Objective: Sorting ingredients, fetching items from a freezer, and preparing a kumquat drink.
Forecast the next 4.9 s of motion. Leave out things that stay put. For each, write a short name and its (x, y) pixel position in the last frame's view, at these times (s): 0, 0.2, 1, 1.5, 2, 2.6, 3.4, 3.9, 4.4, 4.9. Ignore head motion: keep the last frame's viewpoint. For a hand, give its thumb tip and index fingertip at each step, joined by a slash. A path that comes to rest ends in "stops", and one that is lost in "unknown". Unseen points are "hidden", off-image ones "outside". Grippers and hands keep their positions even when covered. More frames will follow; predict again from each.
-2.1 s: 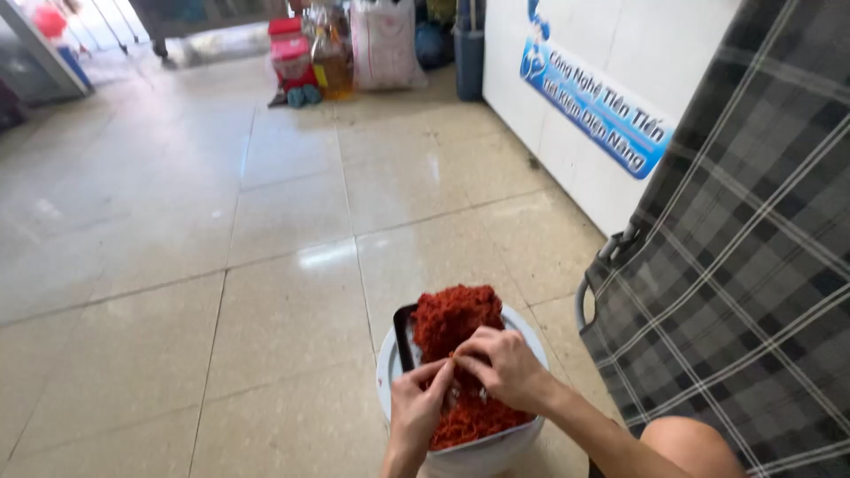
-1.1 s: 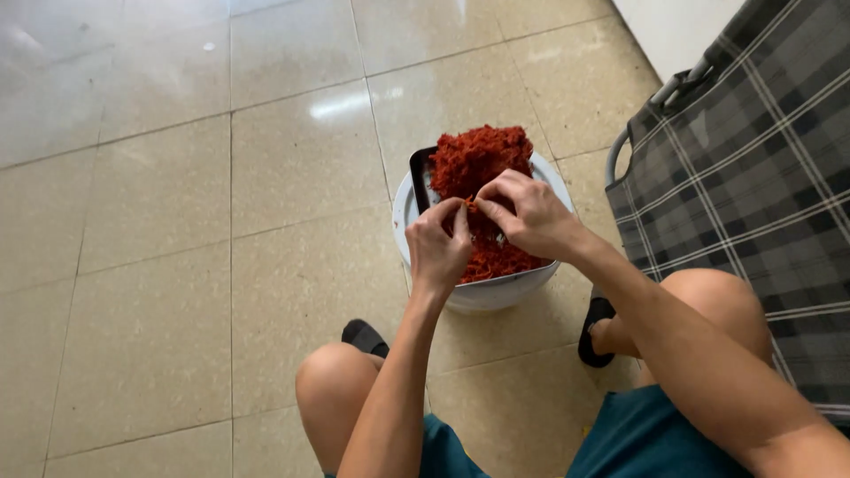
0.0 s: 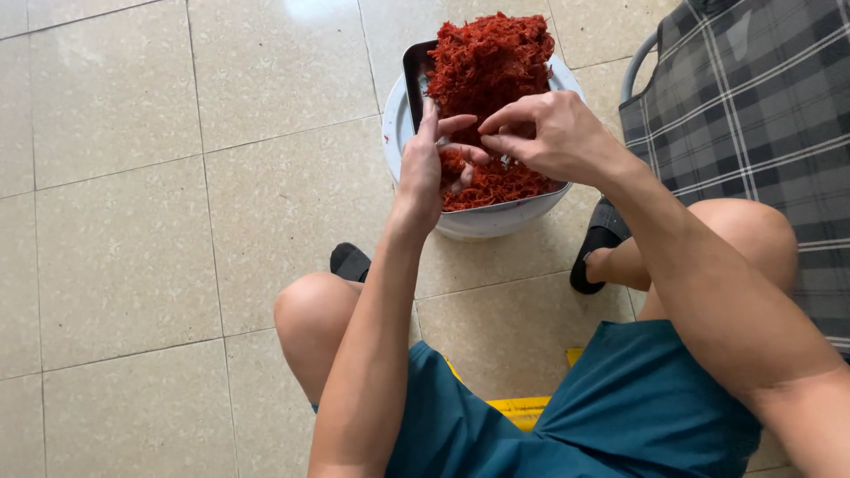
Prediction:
small clump of red shredded food: (454, 159) (460, 156) (466, 141) (464, 114) (485, 120) (483, 124) (489, 165) (473, 151) (480, 136) (484, 129)
left hand: (423, 102)/(469, 119) (430, 97)/(477, 111) (461, 106)/(481, 121) (447, 107)/(455, 119) (478, 126)/(485, 119) (476, 124)/(482, 122) (476, 164)/(472, 164) (467, 147)/(477, 114) (480, 145)/(469, 103) (473, 141)/(478, 120)
right hand: (493, 143)/(486, 134) (472, 152)/(467, 141) (477, 142)/(473, 135) (505, 98)/(507, 103) (492, 114)/(493, 122) (497, 128)/(495, 130) (511, 160)/(518, 153) (490, 149)/(488, 142) (500, 134)/(494, 128) (506, 117)/(504, 116)

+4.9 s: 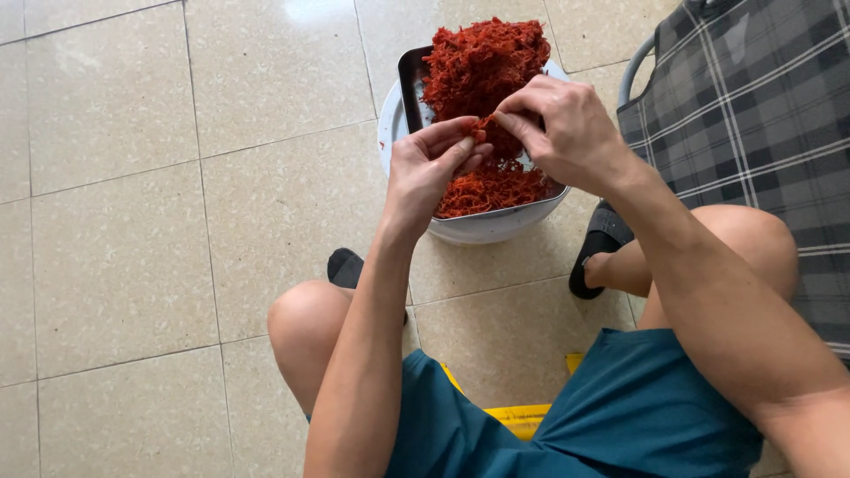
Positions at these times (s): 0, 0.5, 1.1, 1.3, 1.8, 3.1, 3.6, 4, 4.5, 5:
left hand: (469, 142)/(474, 121) (477, 137)/(480, 128) (448, 121)/(469, 124) (458, 123)/(479, 127) (464, 136)/(470, 127) (476, 137)/(477, 123) (476, 139)/(478, 128) (468, 140)/(468, 127) (456, 125)/(472, 121) (461, 128)/(456, 101)
right hand: (502, 117)/(501, 116) (495, 135)/(496, 134) (497, 134)/(505, 131) (482, 142)/(478, 129) (498, 117)/(499, 115) (497, 127)/(490, 125) (499, 129)/(495, 127) (511, 122)/(507, 110) (490, 134)/(486, 126) (493, 128)/(490, 125)

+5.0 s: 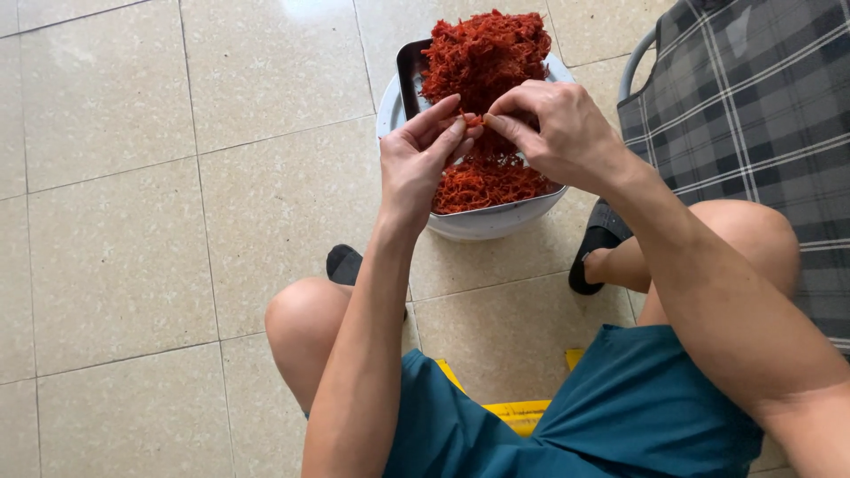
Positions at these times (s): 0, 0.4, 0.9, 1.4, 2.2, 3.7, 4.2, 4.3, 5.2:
small clump of red shredded food: (474, 122) (477, 124) (479, 125) (485, 121) (490, 128) (476, 133) (463, 143) (464, 147) (468, 140)
left hand: (461, 125)/(456, 97) (465, 131)/(458, 101) (467, 135)/(460, 100) (462, 130)/(453, 99) (485, 140)/(488, 131) (468, 137)/(464, 113) (441, 130)/(450, 108) (446, 137)/(460, 111) (468, 148)/(460, 106)
right hand: (493, 124)/(490, 122) (499, 117)/(492, 108) (504, 105)/(511, 104) (503, 111)/(506, 116) (496, 114)/(501, 127) (478, 142)/(483, 133) (490, 131)/(487, 122) (474, 145)/(475, 135) (481, 141)/(475, 140)

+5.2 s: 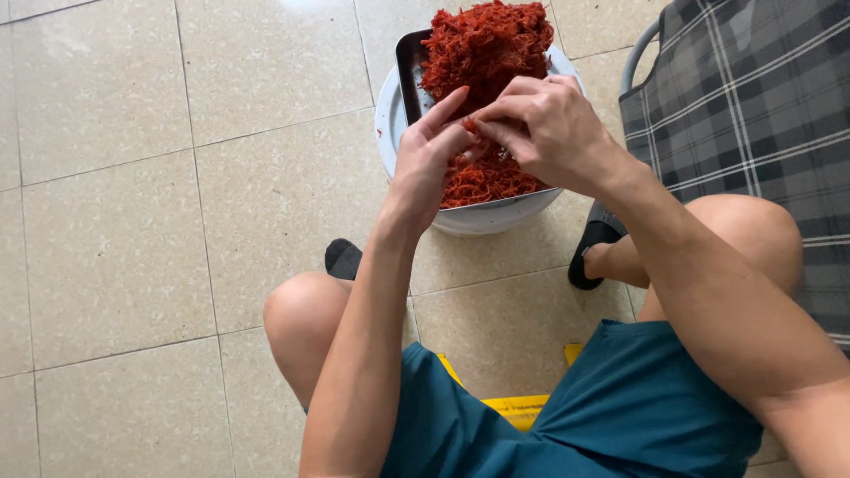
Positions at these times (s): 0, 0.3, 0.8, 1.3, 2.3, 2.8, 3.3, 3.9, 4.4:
small clump of red shredded food: (469, 126) (481, 108) (477, 117) (468, 115) (483, 111) (481, 108) (489, 117) (484, 140) (484, 117)
left hand: (469, 134)/(461, 90) (471, 129)/(473, 102) (465, 122)/(473, 119) (456, 114)/(463, 111) (468, 115)/(474, 111) (459, 111)/(466, 113) (482, 124)/(490, 121) (477, 137)/(482, 142) (471, 126)/(485, 109)
right hand: (482, 127)/(477, 126) (497, 108)/(492, 105) (498, 106)/(496, 102) (505, 101)/(507, 103) (500, 110)/(497, 109) (504, 95)/(504, 97) (497, 105)/(500, 108) (512, 121)/(508, 112) (502, 117)/(495, 111)

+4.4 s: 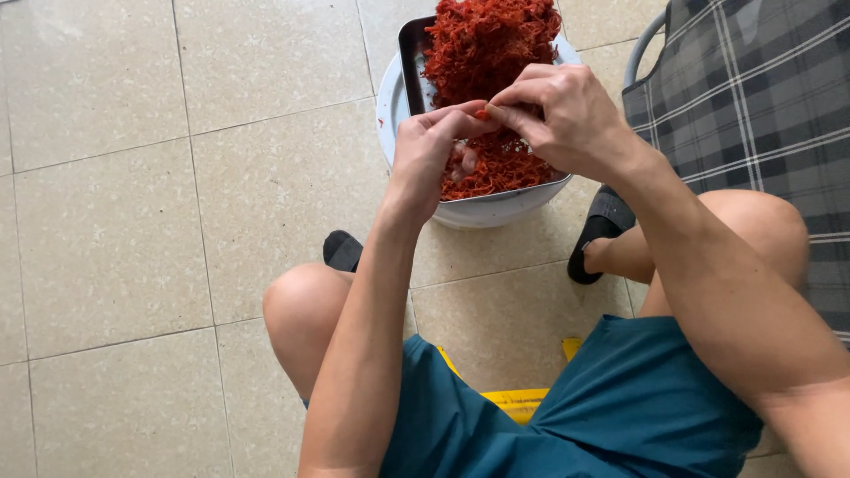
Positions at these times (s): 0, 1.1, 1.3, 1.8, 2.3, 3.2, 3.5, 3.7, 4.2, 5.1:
small clump of red shredded food: (482, 114) (486, 103) (484, 103) (483, 103) (484, 105) (461, 144) (474, 122) (476, 126) (487, 101) (491, 103)
left hand: (469, 122)/(483, 106) (482, 116)/(484, 101) (478, 119)/(480, 103) (475, 117)/(477, 100) (475, 114)/(478, 104) (424, 92)/(465, 94) (450, 101)/(474, 86) (467, 112)/(474, 85) (477, 114)/(486, 106) (481, 114)/(485, 105)
right hand: (499, 114)/(492, 108) (502, 112)/(498, 113) (499, 115)/(495, 115) (501, 109)/(499, 110) (496, 106)/(497, 104) (476, 144)/(473, 128) (493, 121)/(485, 114) (488, 124)/(482, 113) (499, 95)/(500, 90) (500, 111)/(498, 107)

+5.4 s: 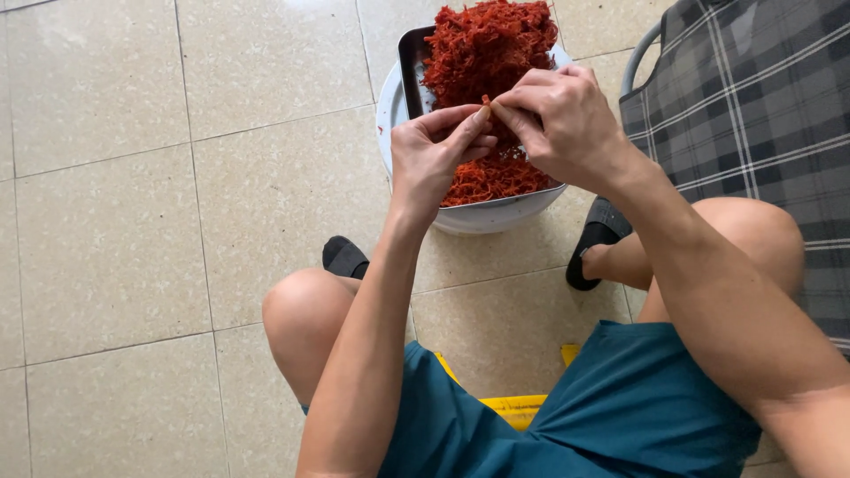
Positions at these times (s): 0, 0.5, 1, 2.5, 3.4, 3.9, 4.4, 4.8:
left hand: (481, 118)/(482, 107) (472, 112)/(470, 101) (475, 117)/(472, 105) (477, 121)/(474, 112) (468, 115)/(470, 120) (456, 111)/(466, 114) (468, 120)/(473, 124) (461, 115)/(469, 118)

